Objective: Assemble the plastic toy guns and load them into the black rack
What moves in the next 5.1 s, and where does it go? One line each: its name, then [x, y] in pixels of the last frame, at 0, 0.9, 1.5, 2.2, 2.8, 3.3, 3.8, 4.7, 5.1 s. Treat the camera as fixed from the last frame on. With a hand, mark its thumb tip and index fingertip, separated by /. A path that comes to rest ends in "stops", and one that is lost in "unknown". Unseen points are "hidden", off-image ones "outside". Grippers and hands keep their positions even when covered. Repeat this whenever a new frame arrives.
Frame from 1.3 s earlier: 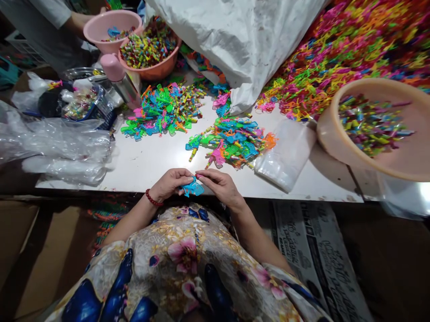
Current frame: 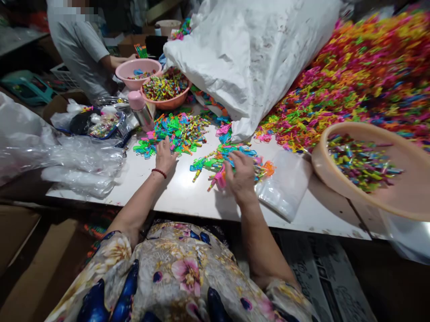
blue plastic toy gun: hidden [170, 168] [183, 190] [183, 197] [237, 166] hidden hidden hidden hidden
pink plastic toy gun: hidden hidden hidden hidden hidden [169, 149] [167, 171] [174, 184] [180, 191]
colorful striped stick: hidden [195, 158] [197, 193] [194, 200] hidden hidden hidden hidden hidden
colorful striped stick: hidden hidden hidden hidden hidden hidden [200, 147] [205, 188] [201, 201]
left hand: [177, 153]/[173, 142] [164, 179]/[168, 165] [190, 186]/[185, 186] [190, 195]/[186, 197] [179, 160]/[176, 162] [174, 154]/[168, 150] [173, 171]/[170, 167] [183, 182]/[180, 179] [183, 184]/[178, 187]
right hand: [225, 161]/[226, 154] [197, 158]/[197, 157] [198, 195]/[194, 189] [196, 202]/[191, 197] [235, 167]/[236, 158] [203, 142]/[203, 138] [205, 145]/[203, 142] [200, 185]/[203, 184] [203, 190]/[198, 195]

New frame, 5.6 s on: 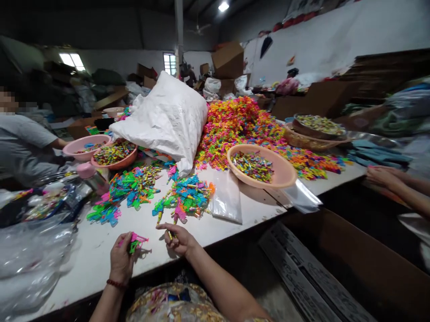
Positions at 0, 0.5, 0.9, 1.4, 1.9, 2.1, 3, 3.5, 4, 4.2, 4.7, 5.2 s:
pink plastic toy gun: [134, 241] [127, 241] [127, 241] [133, 239] [140, 243] [140, 245] [139, 251] [141, 247] hidden hidden hidden hidden
blue and pink toy gun: hidden hidden hidden hidden hidden hidden hidden hidden hidden [104, 215] [127, 224] [148, 233]
colorful striped stick: [169, 236] [171, 236] [166, 235] [156, 233] [153, 234] [152, 237] [150, 245] [153, 241] hidden hidden hidden hidden
left hand: [134, 233]/[131, 237] [130, 236]/[126, 235] [133, 236]/[129, 236] [141, 236]/[140, 237] [142, 238]/[143, 241] [142, 236]/[142, 239] [145, 240]/[143, 247] [144, 230]/[148, 243] [117, 216]/[112, 214] [114, 215]/[110, 219] [124, 226]/[126, 218] [148, 230]/[146, 232]
right hand: [164, 226]/[158, 229] [164, 226]/[158, 229] [161, 226]/[157, 227] [153, 235]/[153, 233] [152, 236]/[150, 234] [151, 239]/[149, 235] [150, 247]/[147, 244] [153, 242]/[150, 239] [163, 222]/[162, 217] [154, 235]/[156, 234] [150, 234]/[149, 236] [154, 230]/[158, 236]

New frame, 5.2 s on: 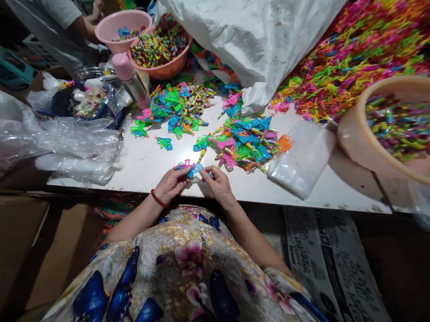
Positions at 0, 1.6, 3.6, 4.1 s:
blue and green toy gun: [164, 143] [164, 143] [164, 143] [169, 151]
left hand: [193, 168]/[189, 168] [192, 167]/[188, 171] [183, 158]/[187, 155] [172, 150]/[166, 144]
right hand: [200, 171]/[201, 176] [194, 181]/[190, 175] [199, 126]/[199, 116] [192, 186]/[190, 175]

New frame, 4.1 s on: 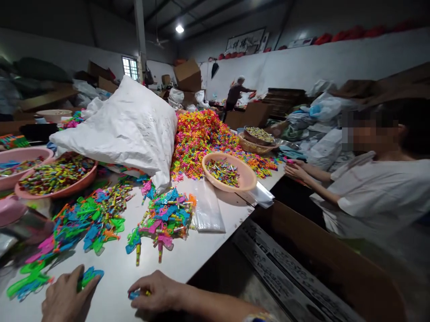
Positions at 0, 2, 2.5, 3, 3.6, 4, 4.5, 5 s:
blue and green toy gun: [89, 278] hidden hidden [105, 300] [105, 300] [104, 300] [107, 295] [112, 295]
colorful striped stick: [138, 293] [140, 287] [141, 285] [140, 287] [136, 282] stops
right hand: [132, 309]/[127, 293] [133, 299]/[129, 290] [132, 296]/[129, 289] [133, 293]/[130, 286] stops

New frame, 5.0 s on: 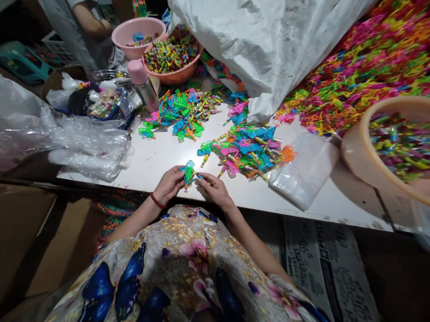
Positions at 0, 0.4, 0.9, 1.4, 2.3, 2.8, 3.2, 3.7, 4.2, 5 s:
blue and green toy gun: [188, 173] [192, 184] [193, 189] [195, 192] [196, 189] [194, 190] [241, 159] hidden hidden hidden
green plastic toy gun: hidden hidden hidden hidden hidden hidden hidden hidden [184, 165] [184, 176]
colorful striped stick: [202, 178] [207, 181] [208, 184] [209, 183] [207, 186] [208, 190] hidden hidden hidden hidden
colorful striped stick: hidden hidden hidden hidden hidden hidden hidden [211, 183] [206, 179] [201, 182]
left hand: [188, 171]/[187, 168] [194, 178]/[192, 178] [196, 182]/[194, 181] [198, 185]/[196, 184] [199, 182]/[195, 182] [199, 181]/[196, 178] [193, 150]/[189, 154] [183, 142]/[177, 140] [182, 163]/[177, 163] [190, 170]/[186, 168]
right hand: [198, 180]/[195, 175] [204, 182]/[201, 177] [204, 186]/[202, 180] [206, 184]/[203, 178] [204, 186]/[199, 180] [204, 189]/[198, 183] [242, 162]/[245, 152] [202, 178]/[201, 178] [207, 173]/[203, 176] [200, 182]/[198, 178]

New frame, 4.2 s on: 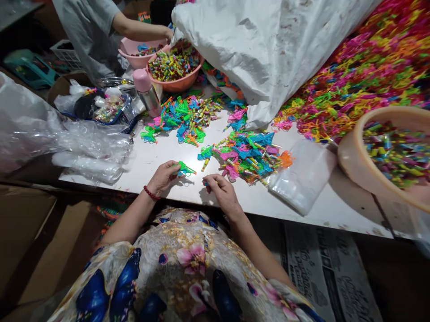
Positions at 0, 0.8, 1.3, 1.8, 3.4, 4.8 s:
green plastic toy gun: [185, 169] [186, 179] [190, 186] [188, 189] hidden hidden
blue and pink toy gun: hidden hidden hidden hidden [176, 164] [183, 172]
colorful striped stick: [206, 183] [201, 186] [203, 186] [199, 190] hidden hidden
left hand: [183, 167]/[179, 167] [191, 174]/[187, 172] [197, 180]/[194, 180] [196, 186]/[194, 189] [180, 162]/[175, 164] [185, 163]/[181, 173]
right hand: [207, 177]/[204, 180] [201, 186]/[199, 181] [203, 187]/[200, 182] [200, 193]/[198, 189] [189, 138]/[191, 139] [190, 187]/[189, 184]

